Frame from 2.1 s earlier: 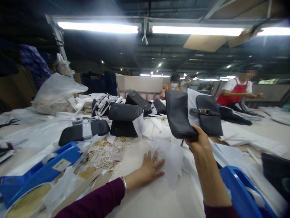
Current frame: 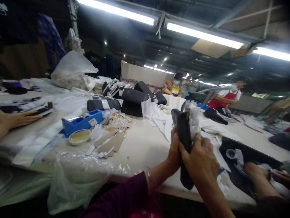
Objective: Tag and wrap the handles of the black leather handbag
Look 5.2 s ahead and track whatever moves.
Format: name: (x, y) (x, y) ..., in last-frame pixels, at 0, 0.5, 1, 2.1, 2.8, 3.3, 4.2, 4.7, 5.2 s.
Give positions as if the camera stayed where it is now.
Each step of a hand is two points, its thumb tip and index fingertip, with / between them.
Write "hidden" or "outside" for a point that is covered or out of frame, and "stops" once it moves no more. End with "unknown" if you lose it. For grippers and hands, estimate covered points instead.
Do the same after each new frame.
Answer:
black leather handbag with wrapped handles: (186, 142) (158, 157) (153, 158) (149, 155) (148, 156) (151, 150) (147, 147) (146, 148) (152, 146)
right hand: (179, 144)/(193, 133) (134, 159)/(138, 145) (177, 148)/(171, 148) (162, 138)/(160, 138) (161, 137)/(160, 137) (169, 146)/(166, 147) (173, 154)/(166, 147) (163, 161)/(166, 152) (164, 159)/(166, 152)

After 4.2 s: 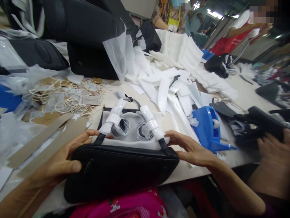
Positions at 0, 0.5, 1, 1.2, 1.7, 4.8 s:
black leather handbag with wrapped handles: (125, 156) (125, 157) (136, 159) (135, 156) (150, 161) (98, 160)
left hand: (86, 160)/(102, 135) (87, 162)/(93, 142) (127, 159)/(123, 136) (154, 179)/(153, 157) (159, 175)/(148, 159) (77, 187)/(80, 158)
right hand: (176, 154)/(164, 140) (159, 182)/(164, 155) (161, 178)/(165, 157) (165, 184)/(167, 160) (167, 154)/(165, 151) unknown

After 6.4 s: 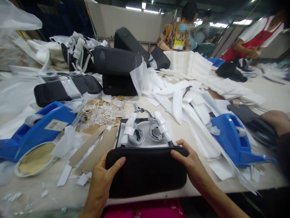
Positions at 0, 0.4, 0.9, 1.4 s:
left hand: (123, 158)/(120, 154) (125, 153)/(116, 149) (147, 156)/(155, 144) (149, 156)/(153, 144)
right hand: (171, 151)/(175, 149) (166, 146)/(173, 148) (168, 147)/(172, 146) (167, 154)/(157, 152)

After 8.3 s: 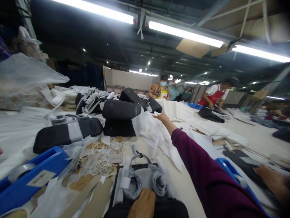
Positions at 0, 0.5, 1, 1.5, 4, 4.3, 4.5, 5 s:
black leather handbag with wrapped handles: (144, 197) (143, 197) (145, 194) outside hidden outside outside outside
left hand: (150, 215)/(155, 204) outside/(156, 208) outside/(160, 196) outside/(167, 212) unknown

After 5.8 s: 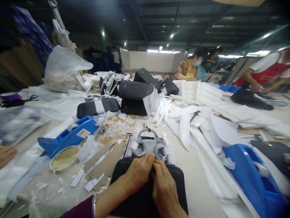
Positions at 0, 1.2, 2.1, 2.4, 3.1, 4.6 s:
black leather handbag with wrapped handles: (150, 179) (151, 177) (151, 165) (146, 161) (150, 162) (155, 170)
left hand: (148, 166)/(155, 162) (150, 135)/(152, 135) (149, 135)/(152, 135) (150, 135)/(152, 135) (148, 137)/(151, 137) (150, 130)/(151, 132)
right hand: (157, 176)/(149, 164) (149, 134)/(143, 132) (136, 121)/(137, 122) (134, 125)/(133, 122) (150, 97)/(151, 98) (160, 136)/(156, 135)

